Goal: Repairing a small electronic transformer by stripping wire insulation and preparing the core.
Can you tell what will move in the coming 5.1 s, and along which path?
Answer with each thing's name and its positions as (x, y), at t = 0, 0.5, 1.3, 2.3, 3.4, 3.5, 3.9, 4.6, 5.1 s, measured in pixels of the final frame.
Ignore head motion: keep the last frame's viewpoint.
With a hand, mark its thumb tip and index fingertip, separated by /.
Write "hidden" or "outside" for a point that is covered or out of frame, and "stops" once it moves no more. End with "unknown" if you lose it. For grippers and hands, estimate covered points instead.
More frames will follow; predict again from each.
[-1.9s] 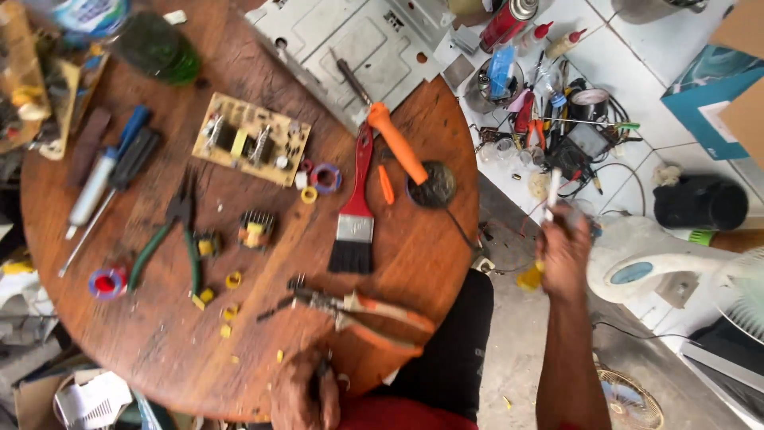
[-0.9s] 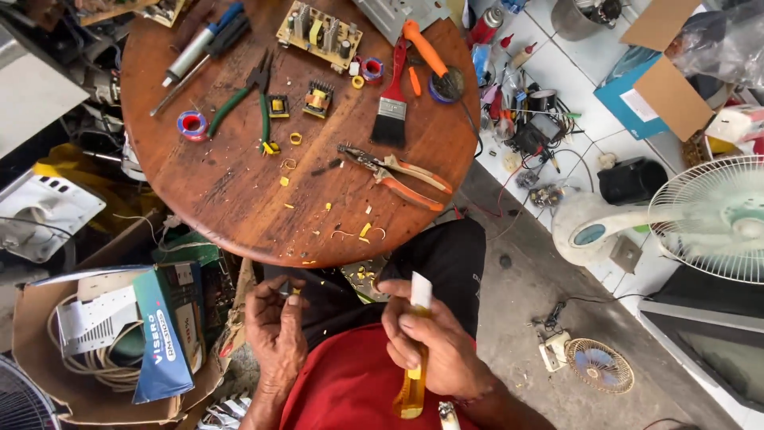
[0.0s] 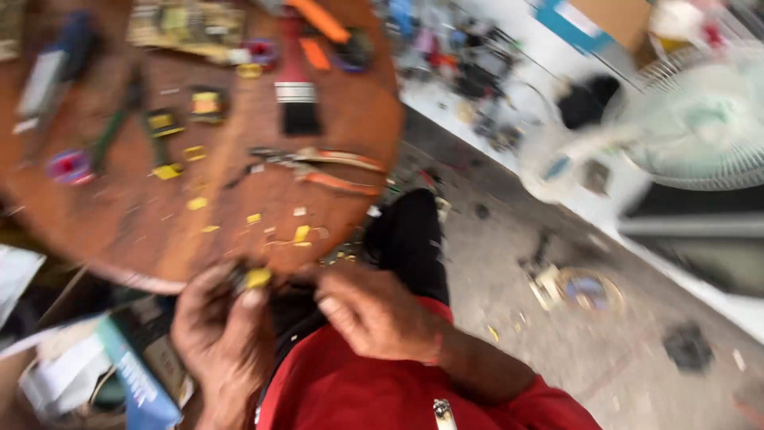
small black transformer with yellow tape: (251, 278) (212, 266) (210, 285) (238, 267) (238, 264) (237, 264) (252, 263) (254, 263) (261, 272)
yellow utility knife: (304, 282) (259, 281) (253, 289) (273, 266) (266, 286) (270, 287) (283, 293) (268, 297) (297, 271)
left hand: (258, 291)/(231, 270) (225, 280)/(188, 264) (222, 301)/(189, 293) (254, 276)/(225, 267) (242, 273)/(239, 249) (245, 272)/(232, 246) (251, 274)/(251, 238) (249, 273)/(243, 249) (254, 283)/(253, 259)
right hand: (326, 303)/(306, 273) (280, 302)/(249, 250) (272, 307)/(234, 262) (288, 279)/(252, 253) (281, 292)/(246, 266) (279, 295)/(245, 270) (291, 293)/(255, 264) (277, 303)/(247, 275) (305, 272)/(276, 247)

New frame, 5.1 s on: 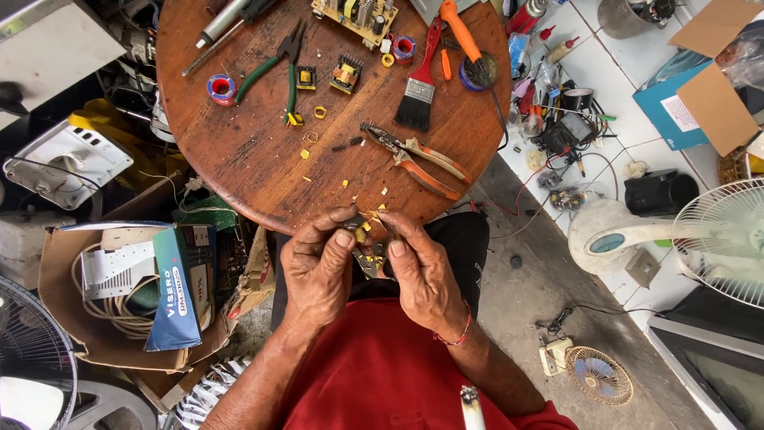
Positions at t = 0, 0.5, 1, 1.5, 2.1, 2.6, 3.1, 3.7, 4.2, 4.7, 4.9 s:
small black transformer with yellow tape: (356, 227) (350, 224) (350, 221) (335, 218) (315, 209) (348, 226) (356, 241) (357, 231) (360, 243) (356, 240) (354, 234)
yellow utility knife: (392, 236) (394, 234) (407, 232) (386, 183) (377, 178) stops
left hand: (349, 234)/(351, 214) (350, 233)/(352, 209) (350, 229)/(354, 203) (333, 222)/(338, 197) (313, 215)/(311, 192) (357, 236)/(350, 210) (372, 263)/(364, 224) (360, 244)/(357, 218) (366, 252)/(362, 232) (360, 252)/(361, 228) (350, 241)/(357, 213)
right hand: (399, 240)/(378, 210) (397, 245)/(380, 216) (410, 241)/(394, 210) (384, 196)/(379, 163) (330, 214)/(318, 195) (368, 219)/(370, 219) (384, 223)/(385, 229) (397, 231)/(392, 207) (375, 246)/(364, 249) (393, 236)/(384, 229) (390, 227)/(375, 215)

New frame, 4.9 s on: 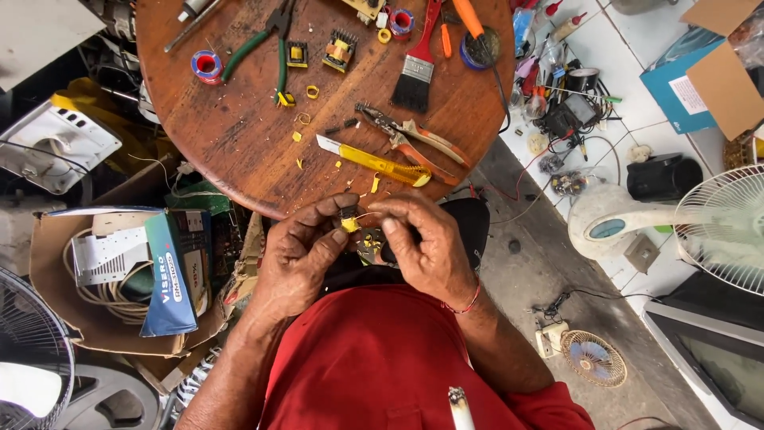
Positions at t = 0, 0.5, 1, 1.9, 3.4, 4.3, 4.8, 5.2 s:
small black transformer with yellow tape: (349, 221) (322, 210) (317, 205) (325, 212) (327, 216) stops
yellow utility knife: (374, 161) (351, 150) (380, 214) (346, 238) (342, 235) (346, 232) (352, 233) (353, 231)
left hand: (344, 229)/(351, 199) (316, 224)/(317, 190) (318, 218)/(309, 184) (332, 222)/(312, 189) (330, 226)/(322, 214) (329, 228)/(326, 215) (333, 221)/(332, 209) (335, 223)/(328, 214)
right hand: (386, 215)/(370, 202) (358, 167)/(358, 150) (382, 222)/(362, 183) (355, 250)/(339, 219) (355, 247)/(339, 220) (360, 245)/(340, 211) stops

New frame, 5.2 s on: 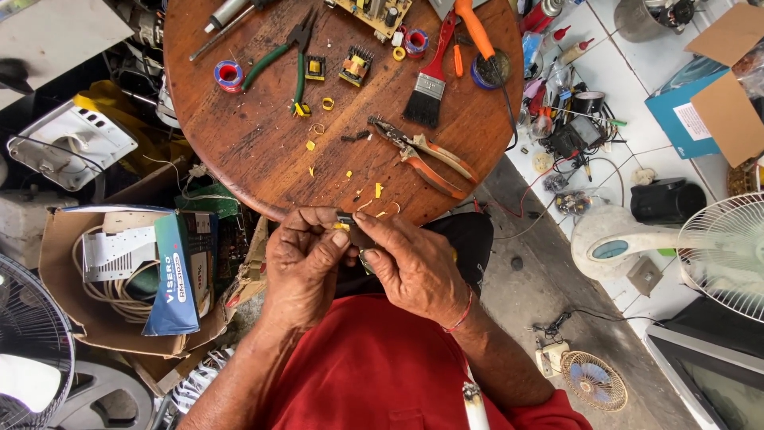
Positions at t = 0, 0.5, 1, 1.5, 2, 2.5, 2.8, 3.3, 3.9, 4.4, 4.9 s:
small black transformer with yellow tape: (343, 223) (344, 223) (337, 215) (345, 222) (342, 229) (358, 231) (358, 233) (338, 213) (336, 212) (346, 217) (354, 223)
yellow utility knife: (363, 239) (366, 238) (380, 241) (394, 246) (381, 248) (402, 229) (398, 222) (405, 233) (402, 232) (396, 222) (400, 223)
left hand: (346, 231)/(339, 221) (335, 227)/(337, 205) (340, 222)/(358, 208) (342, 228)/(339, 207) (346, 236)/(330, 221) (342, 237)/(345, 204) (345, 237)/(349, 222) (340, 227)/(328, 214) (321, 217)/(330, 211) (334, 227)/(342, 218) (337, 226)/(347, 231)
right hand: (369, 251)/(352, 216) (375, 251)/(351, 222) (383, 252)/(361, 214) (360, 237)/(361, 215) (367, 249)/(370, 223) (381, 233)/(377, 216) (375, 224)/(371, 210) (391, 224)/(381, 207) (377, 224)/(372, 215) (361, 220)/(366, 204) (367, 225)/(369, 216)

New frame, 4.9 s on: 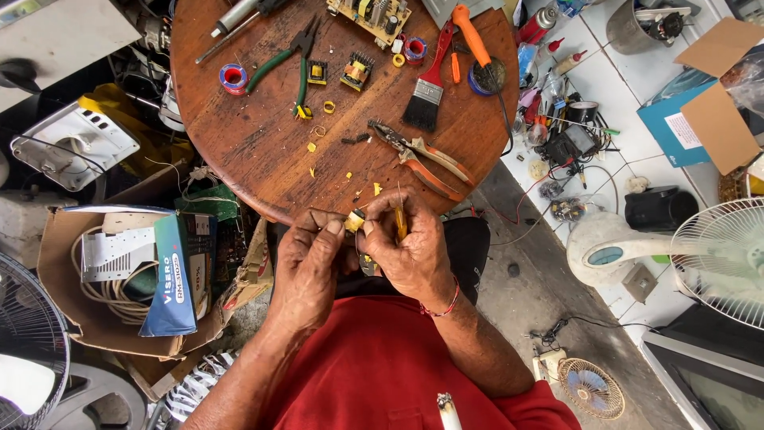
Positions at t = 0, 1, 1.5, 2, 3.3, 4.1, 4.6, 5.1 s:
small black transformer with yellow tape: (355, 221) (336, 215) (341, 221) (335, 223) (338, 220) (352, 225) (372, 229) (357, 210)
yellow utility knife: (400, 221) (371, 246) (358, 249) (361, 243) (368, 259) (385, 253) (400, 252) (414, 251)
left hand: (338, 223)/(347, 229) (332, 223)/(345, 207) (339, 232)/(341, 208) (323, 230)/(331, 214) (336, 227)/(327, 219) (355, 234)/(347, 224) (371, 234)/(365, 221) (345, 219)/(348, 203)
right hand: (367, 223)/(370, 214) (373, 257)/(362, 228) (360, 262)/(346, 231) (367, 256)/(353, 222) (353, 266)/(346, 217) (362, 232)/(355, 218) (382, 242)/(376, 243) (396, 231)/(401, 227)

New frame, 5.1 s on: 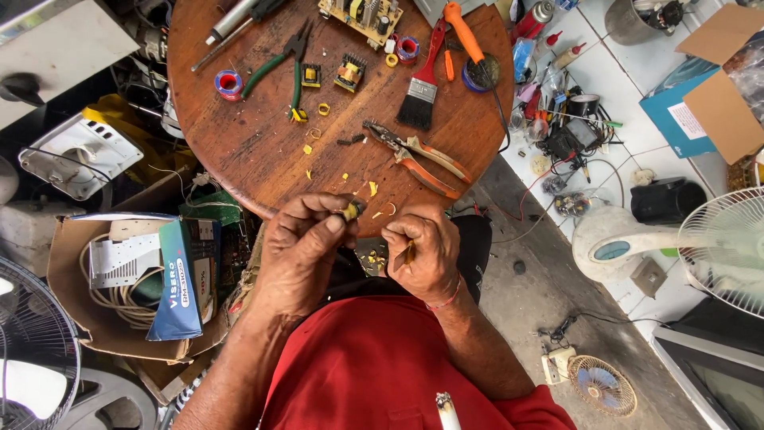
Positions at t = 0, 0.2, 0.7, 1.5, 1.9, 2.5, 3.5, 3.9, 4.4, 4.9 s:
small black transformer with yellow tape: (352, 211) (348, 212) (347, 214) (345, 226) (351, 226) (352, 234) (351, 247) (345, 239) (353, 235) (365, 230)
yellow utility knife: (409, 251) (413, 245) (364, 236) (357, 251) (362, 244) (367, 246) (406, 237) (425, 255) (406, 253) (411, 253)
left hand: (340, 221)/(343, 205) (339, 225)/(343, 203) (335, 223)/(334, 209) (341, 243)/(338, 231) (349, 240)/(349, 225) (343, 243)/(349, 235) (364, 259)/(349, 243) (348, 246)/(356, 218) (357, 240)/(358, 220) (365, 237)/(359, 226)
right hand: (391, 231)/(396, 227) (374, 226)/(386, 218) (365, 249)/(360, 212) (366, 258)/(347, 225) (374, 247)/(353, 217) (377, 250)/(354, 221) (414, 238)/(393, 201) (398, 246)/(397, 233) (379, 238)/(380, 234) (385, 232)/(390, 237)

